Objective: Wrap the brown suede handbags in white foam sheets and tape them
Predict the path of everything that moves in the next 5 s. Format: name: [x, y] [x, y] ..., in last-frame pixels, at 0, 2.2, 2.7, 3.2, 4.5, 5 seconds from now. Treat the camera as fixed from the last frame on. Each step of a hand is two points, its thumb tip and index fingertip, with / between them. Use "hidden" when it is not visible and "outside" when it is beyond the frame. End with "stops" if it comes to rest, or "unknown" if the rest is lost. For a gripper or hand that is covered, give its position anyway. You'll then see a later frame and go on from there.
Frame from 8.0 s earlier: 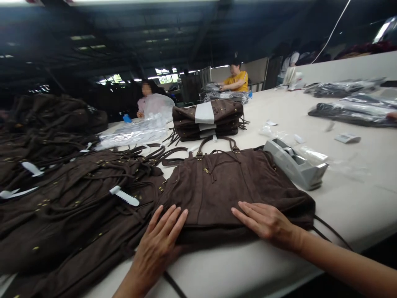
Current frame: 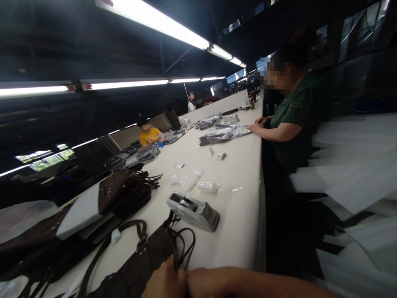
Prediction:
brown suede handbag: [140, 277] [142, 276] [141, 283] [143, 279] outside [143, 275]
right hand: outside [168, 232]/[165, 234] [169, 229]/[168, 224] [164, 231]/[160, 228] [194, 246]/[185, 258] [183, 271]/[190, 294]

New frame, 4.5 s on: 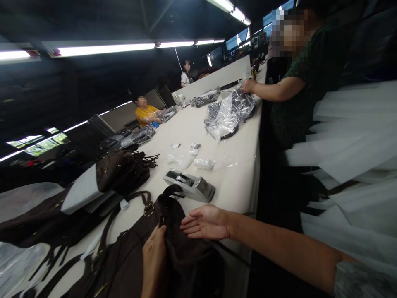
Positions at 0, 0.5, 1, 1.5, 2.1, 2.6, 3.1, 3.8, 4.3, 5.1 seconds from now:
brown suede handbag: [140, 265] [145, 239] [143, 256] [133, 274] [127, 281] [126, 289] outside outside outside [140, 292]
left hand: [164, 225]/[167, 222] [181, 219]/[173, 215] [172, 214]/[174, 214] [181, 216]/[163, 213] [178, 231]/[173, 215] [198, 262]/[202, 235] [221, 288]/[224, 260] outside outside outside
right hand: [190, 215]/[182, 225] [181, 235]/[188, 250] [201, 259]/[193, 251] [192, 259]/[184, 280] [142, 234]/[152, 211] [153, 226]/[160, 210] [156, 228]/[163, 210] [144, 251]/[151, 235] outside outside

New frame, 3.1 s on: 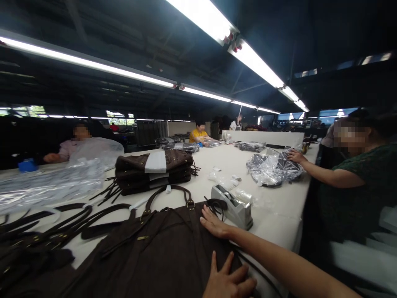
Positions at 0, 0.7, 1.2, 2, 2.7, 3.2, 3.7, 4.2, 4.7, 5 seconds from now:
brown suede handbag: [164, 258] [169, 274] [179, 271] [189, 252] [191, 256] [189, 256] [175, 274] [180, 278] [177, 282] [180, 278]
left hand: outside/[264, 282] outside outside [96, 281]/[107, 278] [82, 282]/[95, 279] [78, 294]/[98, 280] unknown
right hand: [201, 218]/[204, 209] [190, 228]/[194, 221] outside/[120, 265] outside outside outside outside [105, 296]/[110, 278] [111, 279]/[118, 261] [104, 297]/[105, 277]

